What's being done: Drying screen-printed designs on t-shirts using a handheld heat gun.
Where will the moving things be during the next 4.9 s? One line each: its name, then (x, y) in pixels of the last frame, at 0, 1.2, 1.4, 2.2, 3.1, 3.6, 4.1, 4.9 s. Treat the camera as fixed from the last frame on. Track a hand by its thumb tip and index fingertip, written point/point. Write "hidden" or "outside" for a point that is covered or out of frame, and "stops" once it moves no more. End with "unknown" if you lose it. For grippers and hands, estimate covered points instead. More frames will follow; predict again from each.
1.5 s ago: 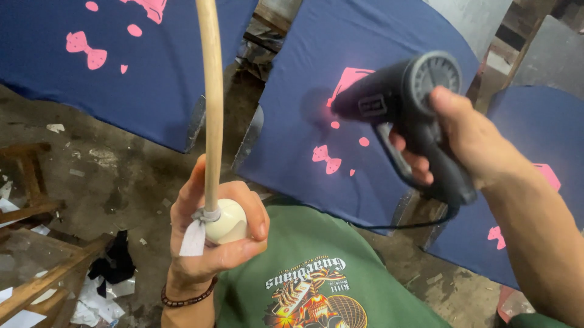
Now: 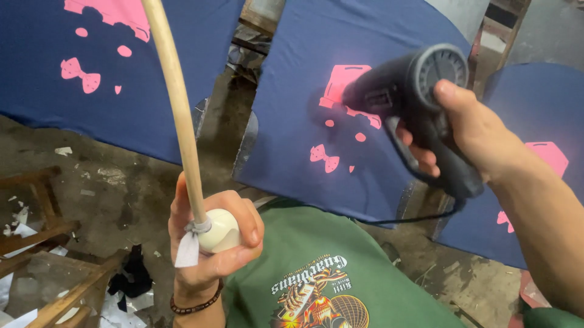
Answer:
black heat gun: (420, 108) (440, 128) (445, 120) (462, 118) (469, 135) (479, 135) (467, 147) (468, 108)
curved wooden stick with white handle: (184, 137) (197, 141) (199, 142) (212, 137) (224, 127) (221, 129) (222, 122) (225, 111)
left hand: (251, 248)/(181, 178) (256, 251)/(192, 182) (258, 251)/(194, 181) (265, 248)/(209, 174) (270, 239)/(220, 163) (270, 238)/(217, 161) (269, 231)/(216, 153) (271, 225)/(217, 138)
right hand: (434, 84)/(406, 141) (463, 109)/(421, 149) (465, 107)/(427, 156) (486, 108)/(442, 156) (496, 122)/(447, 168) (503, 127)/(442, 151) (497, 131)/(443, 167) (504, 93)/(450, 148)

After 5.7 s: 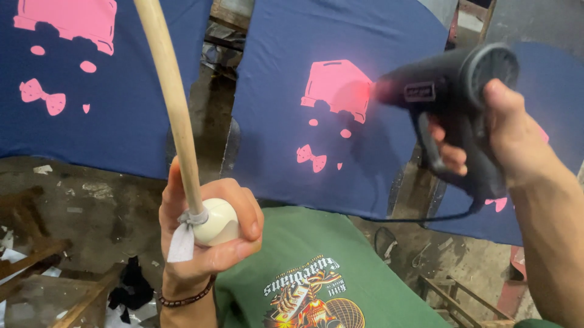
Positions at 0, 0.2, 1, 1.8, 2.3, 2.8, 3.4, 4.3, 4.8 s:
black heat gun: (456, 102) (456, 92) (434, 101) (421, 82) (388, 89) (381, 57) (392, 63) (427, 85) (449, 93)
curved wooden stick with white handle: (182, 132) (181, 135) (180, 137) (187, 138) (168, 153) (164, 162) (167, 161) (190, 157) (193, 156)
left hand: (249, 243)/(175, 164) (249, 244)/(171, 166) (248, 245)/(170, 171) (254, 247)/(175, 170) (243, 254)/(157, 185) (241, 261)/(151, 194) (246, 261)/(156, 196) (258, 259)/(179, 189) (259, 257)/(183, 186)
right hand: (486, 84)/(436, 138) (485, 75)/(438, 130) (463, 77)/(409, 124) (443, 61)/(408, 119) (401, 64)/(381, 120) (389, 41)/(370, 93) (404, 33)/(372, 83) (455, 58)/(409, 101) (478, 69)/(444, 128)

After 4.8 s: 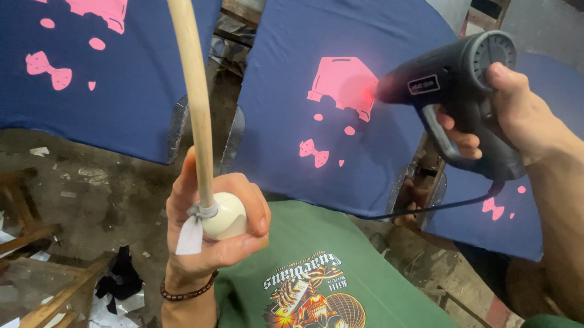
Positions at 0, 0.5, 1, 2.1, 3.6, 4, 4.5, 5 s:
black heat gun: (459, 88) (452, 63) (437, 36) (450, 106) hidden hidden hidden outside
curved wooden stick with white handle: (201, 128) (193, 127) (171, 136) (183, 132) outside hidden hidden hidden
left hand: (259, 238)/(190, 154) (254, 238)/(181, 154) (243, 242)/(157, 168) (249, 243)/(170, 161) outside unknown
right hand: (491, 63)/(451, 125) (483, 38)/(441, 105) (459, 6)/(408, 58) (473, 84)/(435, 141) unknown

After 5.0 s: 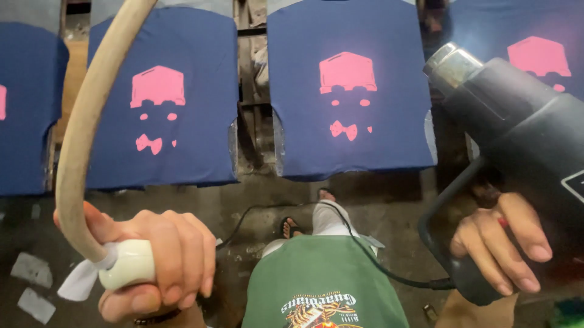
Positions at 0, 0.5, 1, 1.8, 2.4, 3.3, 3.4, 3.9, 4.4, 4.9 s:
black heat gun: (525, 159) (443, 160) (378, 121) (378, 129) (382, 99) (381, 120) (392, 106) (401, 112) (401, 122) (428, 109)
curved wooden stick with white handle: (74, 164) (88, 91) (115, 48) (132, 34) (156, 41) (154, 33) (155, 34) (158, 51) (168, 62) (171, 62)
left hand: (154, 295)/(77, 206) (150, 215)/(87, 111) (171, 155)/(126, 47) (187, 135)/(145, 23) (198, 136)/(156, 33) (201, 135)/(167, 30) (202, 136)/(171, 32) (206, 140)/(175, 39) (212, 141)/(181, 40) (213, 142)/(189, 37)
right hand: (538, 245)/(541, 258) (504, 196)/(443, 206) (390, 108)/(374, 153) (390, 111)/(374, 150) (389, 92)/(376, 134) (394, 103)/(381, 142) (401, 97)/(390, 143) (413, 99)/(398, 148) (415, 111)/(392, 129) (441, 102)/(418, 141)

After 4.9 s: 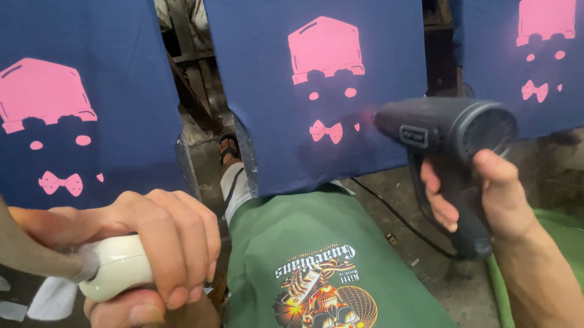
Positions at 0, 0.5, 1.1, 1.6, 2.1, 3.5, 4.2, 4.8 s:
black heat gun: (449, 153) (440, 120) (446, 107) (397, 135) (402, 91) (371, 93) (349, 89) (353, 47)
curved wooden stick with white handle: (16, 244) outside outside outside outside outside outside outside
left hand: (159, 305)/(30, 222) (150, 300)/(7, 216) (144, 297)/outside (147, 306)/outside (127, 324)/outside (108, 303)/outside (100, 294)/outside (99, 289)/outside
right hand: (474, 161)/(428, 184) (478, 110)/(424, 147) (475, 101)/(423, 133) (430, 128)/(392, 164) (424, 88)/(389, 132) (394, 77)/(367, 123) (368, 70)/(344, 118) (368, 28)/(349, 88)

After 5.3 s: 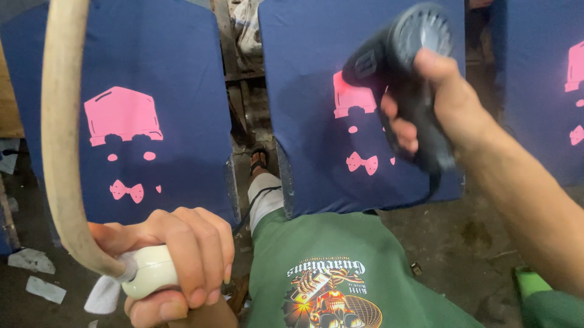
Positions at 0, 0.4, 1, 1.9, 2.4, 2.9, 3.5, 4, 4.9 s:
black heat gun: (401, 73) (402, 54) (411, 71) (423, 102) (435, 123) (449, 102) (420, 54) (442, 48) (464, 80)
curved wooden stick with white handle: (61, 169) (72, 161) (84, 166) (91, 178) (101, 169) (113, 167) (77, 167) (77, 151) (95, 163)
left hand: (181, 300)/(91, 229) (186, 297)/(102, 221) (191, 295)/(109, 217) (199, 304)/(121, 230) (203, 297)/(132, 220) (207, 295)/(143, 216) (187, 297)/(103, 219) (189, 287)/(110, 205) (203, 300)/(132, 226)
right hand: (419, 57)/(390, 110) (415, 31)/(385, 90) (424, 59)/(389, 102) (440, 94)/(405, 129) (461, 112)/(414, 143) (471, 96)/(427, 129) (441, 31)/(397, 79) (467, 22)/(412, 63) (489, 66)/(438, 106)

